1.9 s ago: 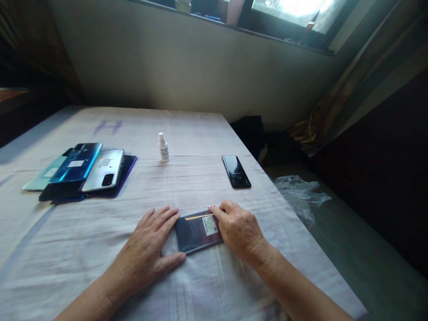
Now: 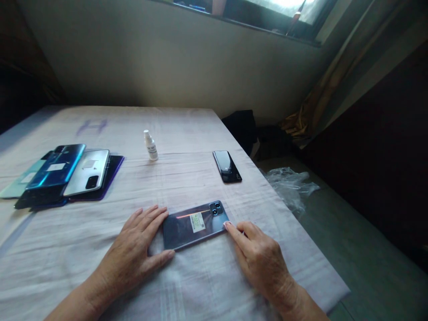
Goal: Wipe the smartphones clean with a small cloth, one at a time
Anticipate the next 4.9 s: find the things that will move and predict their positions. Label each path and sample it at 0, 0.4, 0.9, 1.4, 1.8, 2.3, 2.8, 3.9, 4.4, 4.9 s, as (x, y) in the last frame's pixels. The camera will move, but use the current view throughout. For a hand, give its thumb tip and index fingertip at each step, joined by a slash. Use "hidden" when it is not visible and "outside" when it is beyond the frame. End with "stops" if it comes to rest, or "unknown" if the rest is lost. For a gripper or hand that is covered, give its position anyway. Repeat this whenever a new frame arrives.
small pink cloth: (227, 225) (221, 219) (229, 218) (212, 220) (208, 209) (207, 212) (224, 203) (219, 203) (220, 204) (222, 214)
right hand: (237, 233)/(224, 223) (232, 228)/(219, 218) (241, 228)/(225, 218) (222, 226)/(208, 220) (216, 217)/(205, 211) (217, 219)/(204, 213) (234, 213)/(219, 204) (229, 211)/(216, 202) (230, 214)/(217, 206) (235, 223)/(219, 214)

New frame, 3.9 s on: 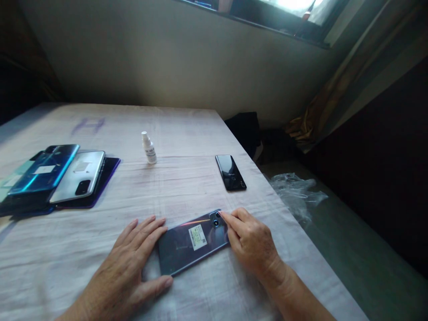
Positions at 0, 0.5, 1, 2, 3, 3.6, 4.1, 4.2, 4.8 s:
glossy gray-blue smartphone with white sticker: (195, 241) (195, 241) (195, 241) (195, 242) (193, 238) (193, 234) (193, 230) stops
small pink cloth: (222, 214) (223, 216) (225, 227) (217, 237) (214, 243) (218, 233) (227, 221) (222, 227) (234, 218)
left hand: (167, 272)/(169, 231) (169, 274)/(169, 230) (167, 274)/(168, 230) (168, 272)/(168, 230) (168, 270)/(167, 229) (167, 268)/(168, 226) (165, 262)/(167, 226) stops
right hand: (233, 224)/(218, 213) (234, 227)/(219, 217) (240, 239)/(222, 227) (233, 248)/(213, 237) (230, 254)/(212, 243) (234, 247)/(215, 233) (239, 236)/(223, 221) (235, 241)/(218, 227) (242, 234)/(231, 219)

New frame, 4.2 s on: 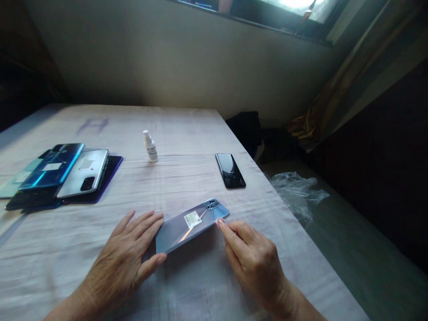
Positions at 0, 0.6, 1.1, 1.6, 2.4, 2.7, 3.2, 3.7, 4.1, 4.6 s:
glossy gray-blue smartphone with white sticker: (192, 226) (191, 225) (191, 224) (191, 228) (190, 233) stops
small pink cloth: (220, 221) (232, 212) (216, 220) (232, 210) (202, 215) (198, 211) (204, 230) (200, 220) (190, 219) (188, 218)
left hand: (165, 255)/(167, 221) (163, 255)/(167, 220) (163, 250)/(167, 220) (166, 256)/(166, 221) (168, 262)/(167, 224) (167, 261)/(169, 222) (167, 261)/(167, 219) (158, 260)/(164, 222) (136, 228)/(144, 205) (141, 230)/(145, 203)
right hand: (233, 234)/(216, 222) (240, 228)/(229, 214) (227, 230)/(213, 221) (239, 224)/(228, 210) (208, 223)/(198, 217) (205, 218)/(195, 212) (211, 238)/(202, 236) (207, 228)/(196, 223) (196, 225)/(188, 221) (196, 225)/(187, 220)

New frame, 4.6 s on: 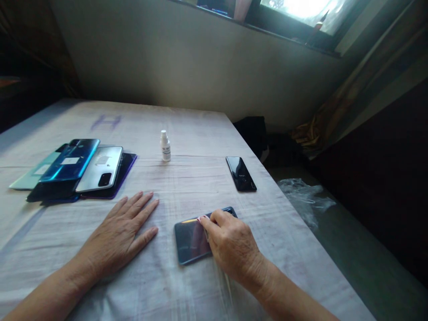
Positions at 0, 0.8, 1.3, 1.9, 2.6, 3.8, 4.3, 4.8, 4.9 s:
small pink cloth: (202, 218) (216, 221) (217, 227) (215, 237) (211, 251) (204, 241) (199, 222) (179, 227) (180, 227)
right hand: (210, 226)/(201, 220) (223, 231)/(212, 226) (225, 237)/(213, 232) (224, 246)/(214, 243) (220, 261)/(209, 252) (213, 250)/(200, 242) (203, 232)/(194, 224) (185, 237)/(178, 231) (187, 237)/(180, 230)

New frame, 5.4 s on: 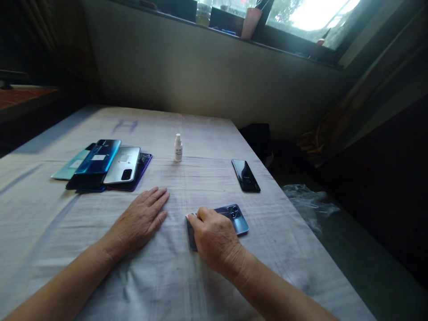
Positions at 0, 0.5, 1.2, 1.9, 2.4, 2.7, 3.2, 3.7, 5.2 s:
small pink cloth: (191, 217) (203, 221) (185, 220) (195, 248) (208, 232) (206, 229) (205, 233) (201, 230) (207, 220)
right hand: (196, 224)/(189, 220) (207, 229)/(200, 222) (191, 227)/(185, 223) (201, 251)/(196, 253) (214, 236)/(205, 231) (213, 235)/(203, 230) (210, 239)/(202, 233) (208, 235)/(199, 231) (212, 229)/(204, 223)

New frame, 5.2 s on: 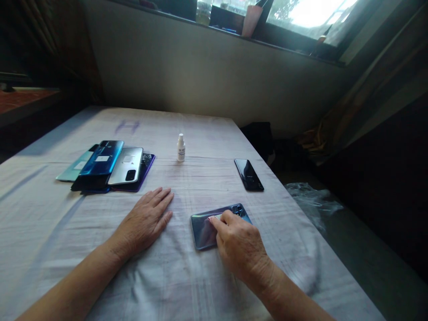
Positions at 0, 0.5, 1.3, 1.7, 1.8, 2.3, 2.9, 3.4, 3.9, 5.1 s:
small pink cloth: (212, 219) (198, 238) (215, 235) (213, 219) (213, 220) (210, 219) (231, 232) (199, 248) (223, 235) (244, 211)
left hand: (171, 213)/(174, 195) (172, 212)/(173, 195) (172, 213)/(173, 195) (172, 213)/(173, 195) (172, 213)/(173, 195) (172, 213)/(173, 195) (172, 213)/(174, 195) (172, 213)/(174, 195) (171, 213)/(173, 195) (188, 244)/(192, 213)
right hand: (217, 228)/(209, 222) (203, 244)/(196, 242) (224, 242)/(212, 235) (221, 228)/(211, 221) (221, 229)/(211, 222) (219, 227)/(209, 221) (239, 240)/(227, 231) (203, 252)/(199, 253) (234, 241)/(220, 234) (253, 221)/(239, 210)

